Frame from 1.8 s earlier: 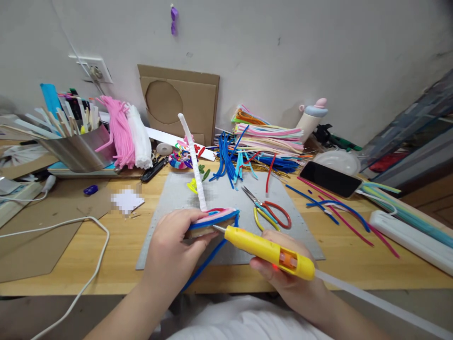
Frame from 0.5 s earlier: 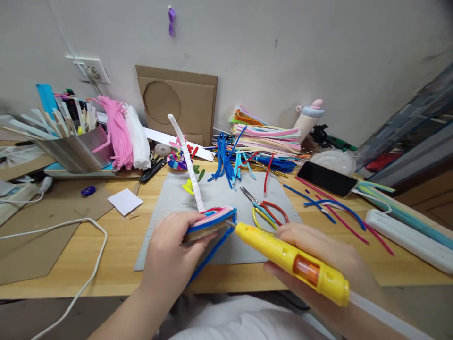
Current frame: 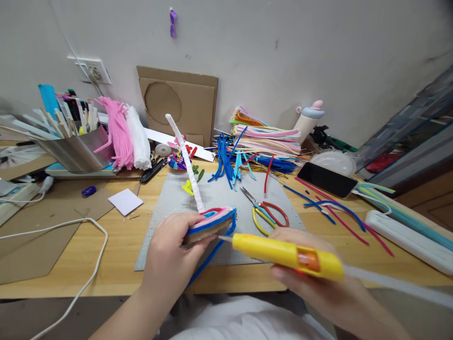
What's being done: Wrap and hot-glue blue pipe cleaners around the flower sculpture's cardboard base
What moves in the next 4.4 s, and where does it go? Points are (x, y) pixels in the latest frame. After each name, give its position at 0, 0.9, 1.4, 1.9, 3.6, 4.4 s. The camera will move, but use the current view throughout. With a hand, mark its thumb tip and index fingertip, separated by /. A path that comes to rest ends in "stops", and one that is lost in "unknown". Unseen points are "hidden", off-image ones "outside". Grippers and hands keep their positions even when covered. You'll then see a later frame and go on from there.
round cardboard sculpture base with colored rings and white stem: (210, 223) (194, 226) (187, 229) (183, 232) stops
yellow hot glue gun: (286, 255) (243, 209) stops
long blue pipe cleaner strip: (207, 259) (192, 266) (195, 261) (208, 248) (191, 256) (164, 257)
left hand: (209, 231)/(206, 220) (189, 236)/(185, 224) (187, 273)/(178, 270) (179, 282)/(200, 262) unknown
right hand: (268, 259)/(272, 263) (222, 234)/(214, 210) (218, 232)/(204, 223) (216, 239)/(198, 232) (215, 240)/(199, 232) (215, 242)/(202, 233)

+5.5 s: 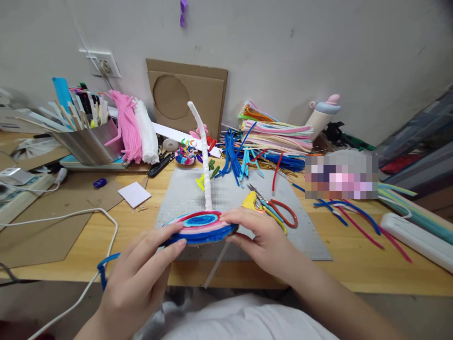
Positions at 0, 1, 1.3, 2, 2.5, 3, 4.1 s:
round cardboard sculpture base with colored rings and white stem: (199, 227) (198, 224) (199, 224) (201, 221) (203, 220) (203, 221) (209, 218)
long blue pipe cleaner strip: (166, 244) (118, 256) (119, 257) (114, 261) (115, 261) (124, 260) (135, 259)
left hand: (164, 253)/(184, 247) (166, 243)/(184, 239) (170, 244)/(189, 239) (166, 241)/(183, 237) (169, 239)/(186, 236) (179, 240)/(197, 236) (189, 238)/(208, 231)
right hand: (228, 234)/(218, 224) (217, 223)/(208, 222) (214, 228)/(209, 224) (230, 216)/(218, 211) (245, 199)/(222, 206) (216, 231)/(207, 221) (222, 221)/(213, 219)

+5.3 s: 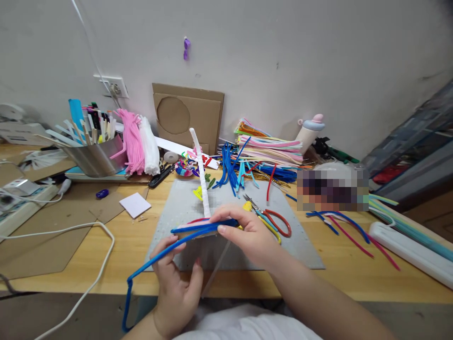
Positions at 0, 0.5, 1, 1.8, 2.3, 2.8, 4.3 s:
round cardboard sculpture base with colored rings and white stem: (204, 227) (207, 224) (209, 221) (223, 223) (218, 226) (217, 229) (211, 227)
long blue pipe cleaner strip: (154, 260) (157, 259) (177, 261) (216, 230) (210, 235) (210, 239) (199, 238)
left hand: (194, 258)/(180, 242) (189, 260)/(177, 232) (158, 269)/(171, 246) (217, 233)/(224, 215) (215, 234)/(219, 222) (214, 237)/(220, 226) (203, 236)/(206, 224)
right hand: (219, 229)/(211, 225) (225, 225)/(217, 222) (231, 211)/(224, 209) (245, 239)/(236, 216) (239, 246)/(224, 226) (238, 250)/(220, 234) (247, 237)/(234, 216)

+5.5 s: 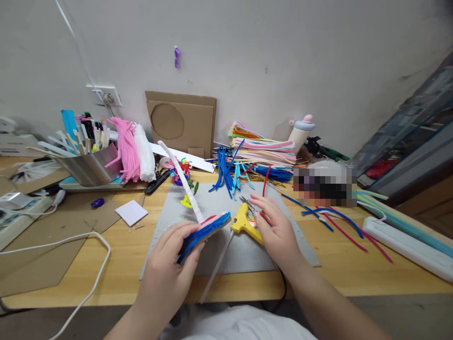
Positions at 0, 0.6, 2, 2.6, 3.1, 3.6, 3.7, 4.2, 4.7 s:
round cardboard sculpture base with colored rings and white stem: (205, 232) (204, 232) (203, 232) (211, 244) (209, 244) (206, 233) (206, 233) (205, 237) (209, 235)
yellow hot glue gun: (243, 221) (243, 221) (327, 196) (291, 245) (273, 248) (270, 241) (270, 240) (270, 250) (274, 249)
long blue pipe cleaner strip: (193, 244) (192, 245) (190, 241) (209, 258) (212, 257) (157, 270) (157, 270) (151, 267) (158, 263)
left hand: (196, 242)/(200, 229) (196, 242)/(199, 230) (195, 242)/(197, 230) (201, 262)/(211, 246) (200, 252)/(214, 247) (192, 296)/(203, 288) (202, 268)/(192, 243) (203, 244)/(183, 214) (212, 241)/(183, 216)
right hand: (254, 215)/(247, 205) (254, 215)/(257, 212) (312, 203)/(313, 192) (285, 243)/(273, 242) (253, 259)/(238, 249) (250, 252)/(236, 245) (248, 249)/(234, 244) (248, 257)/(232, 254) (253, 259)/(240, 247)

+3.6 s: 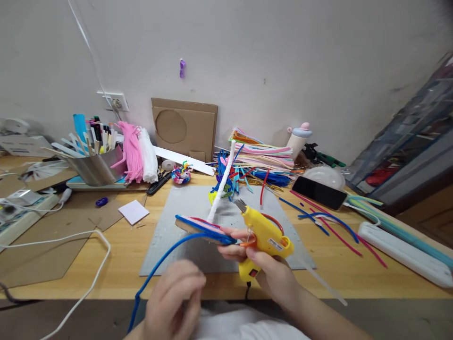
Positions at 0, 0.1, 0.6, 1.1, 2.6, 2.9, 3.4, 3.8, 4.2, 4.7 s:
round cardboard sculpture base with colored rings and white stem: (205, 230) (205, 230) (204, 234) (208, 233) (203, 241) (203, 241) (215, 241) stops
yellow hot glue gun: (265, 239) (264, 238) (264, 247) (268, 246) (263, 259) (282, 241) (262, 227) (268, 242) (272, 246) (284, 257)
long blue pipe cleaner strip: (159, 262) (159, 261) (154, 259) (160, 257) (162, 261) (163, 263) (176, 271) (180, 272) (179, 272) (176, 268)
left hand: (190, 289)/(201, 281) (201, 266)/(192, 242) (202, 241)/(185, 212) (211, 239)/(184, 214) (210, 251)/(175, 218) (214, 253)/(177, 219) (228, 254)/(198, 215) (232, 256)/(203, 215) (232, 255)/(202, 215) (230, 252)/(199, 212)
right hand: (245, 248)/(233, 242) (244, 246)/(231, 241) (244, 254)/(229, 251) (249, 255)/(237, 245) (250, 278)/(231, 264) (263, 254)/(253, 247) (252, 239)/(256, 244) (256, 247)/(275, 260) (256, 250)/(278, 263) (266, 263)/(281, 272)

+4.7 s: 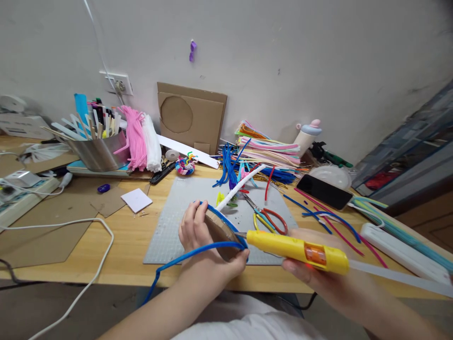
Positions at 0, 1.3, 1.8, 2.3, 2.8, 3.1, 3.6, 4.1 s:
round cardboard sculpture base with colored rings and white stem: (223, 231) (221, 229) (212, 231) (208, 230) (207, 226) (205, 232) (210, 234) (210, 235)
yellow hot glue gun: (297, 251) (298, 263) (291, 218) (252, 218) stops
long blue pipe cleaner strip: (183, 257) (182, 252) (171, 248) (168, 246) (170, 254) (172, 283) (151, 264) (144, 261)
left hand: (236, 244)/(207, 203) (232, 241)/(203, 202) (224, 241)/(192, 202) (221, 238)/(186, 204) (212, 246)/(172, 209) (188, 265)/(198, 266) (189, 237)/(192, 241) (189, 231)/(190, 236)
right hand: (277, 256)/(290, 266) (279, 267)/(296, 278) (285, 229)/(279, 228) (266, 224)/(257, 213) (231, 250)/(220, 230) (236, 250)/(223, 233) (241, 253)/(228, 240) (245, 255)/(225, 251)

